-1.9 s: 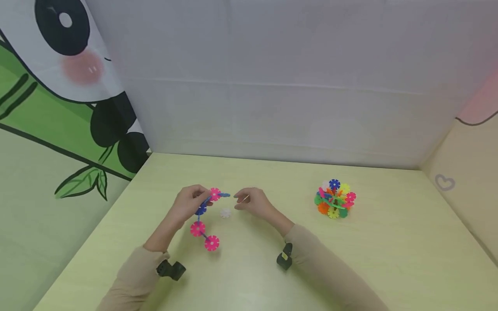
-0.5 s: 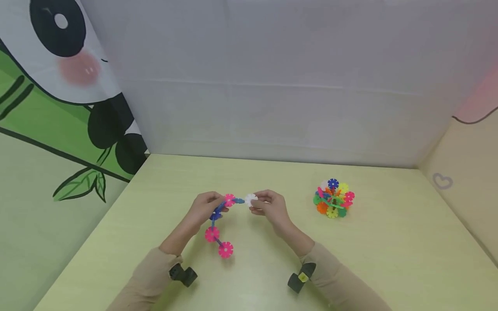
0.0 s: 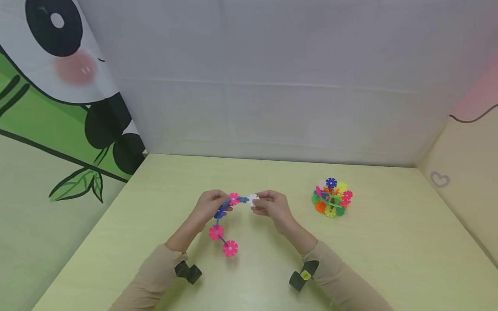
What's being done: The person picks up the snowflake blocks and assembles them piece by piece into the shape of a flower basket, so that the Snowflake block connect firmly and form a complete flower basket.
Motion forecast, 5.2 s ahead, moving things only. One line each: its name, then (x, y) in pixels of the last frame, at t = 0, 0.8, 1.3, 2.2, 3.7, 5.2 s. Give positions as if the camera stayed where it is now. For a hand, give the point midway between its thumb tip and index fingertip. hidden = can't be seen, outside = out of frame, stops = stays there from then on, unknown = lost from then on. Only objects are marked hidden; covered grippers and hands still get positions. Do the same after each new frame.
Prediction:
pink and blue snowflake block arch: (219, 213) (226, 211) (234, 205) (259, 180) (259, 170) (282, 180)
white snowflake block: (253, 200) (259, 204) (266, 194) (280, 200) (283, 191) (306, 195)
multicolored snowflake block basket: (331, 200) (331, 200) (331, 200) (331, 200) (293, 205) (280, 211)
left hand: (223, 199) (231, 197) (237, 191) (237, 195) (238, 183) (252, 196)
right hand: (247, 198) (253, 202) (261, 192) (270, 189) (298, 191) (299, 193)

